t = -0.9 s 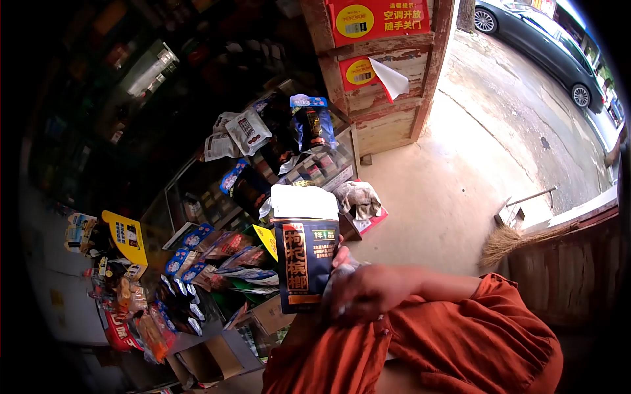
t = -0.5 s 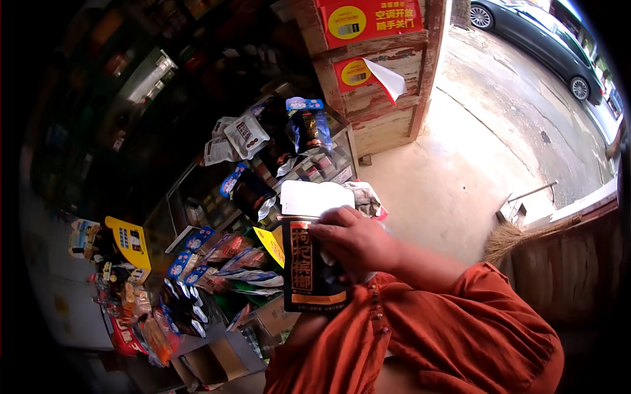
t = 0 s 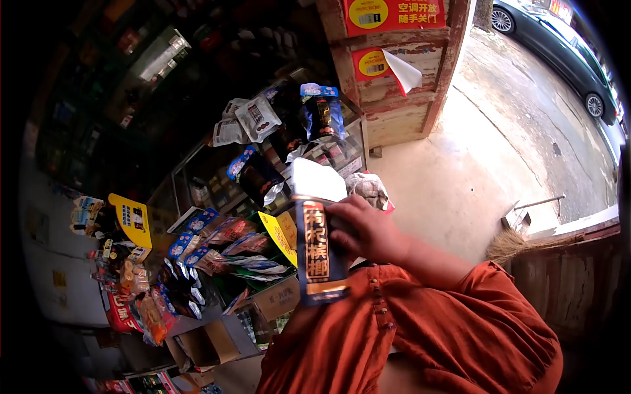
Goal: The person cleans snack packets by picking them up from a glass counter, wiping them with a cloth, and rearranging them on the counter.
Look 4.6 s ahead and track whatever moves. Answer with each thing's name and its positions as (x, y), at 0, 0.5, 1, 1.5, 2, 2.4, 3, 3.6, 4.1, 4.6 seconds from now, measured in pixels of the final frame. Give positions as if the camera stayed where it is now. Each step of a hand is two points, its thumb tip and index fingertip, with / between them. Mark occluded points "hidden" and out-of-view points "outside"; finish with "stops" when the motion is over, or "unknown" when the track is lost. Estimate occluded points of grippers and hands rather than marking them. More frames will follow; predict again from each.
dark snack packet with orange lettering: (320, 233) (318, 242) (250, 171) (253, 160) stops
grey cloth: (350, 250) (363, 249) (450, 163) (430, 162) (347, 56) (331, 81) (311, 102) stops
white snack packet with brown lettering: (258, 119) (258, 119) (258, 119) (258, 119) (258, 119) (258, 119) (257, 119) (264, 108) (255, 114) (263, 137)
left hand: (317, 230)/(343, 227) (310, 226)/(323, 217) (233, 183)/(231, 183) (234, 169)/(229, 172) (340, 135)/(340, 129) (296, 136)/(298, 134) (285, 111)/(280, 115) (279, 118)/(280, 120) (257, 123)/(257, 129) (272, 155)/(266, 158)
right hand: (340, 235)/(334, 212) (345, 271)/(337, 246) (497, 126)/(458, 111) (427, 145)/(425, 146) (354, 31)/(344, 39) (330, 60)/(326, 60) (255, 98)/(252, 93) (270, 83)/(270, 84) (256, 79)/(253, 83) (271, 126)/(263, 123)

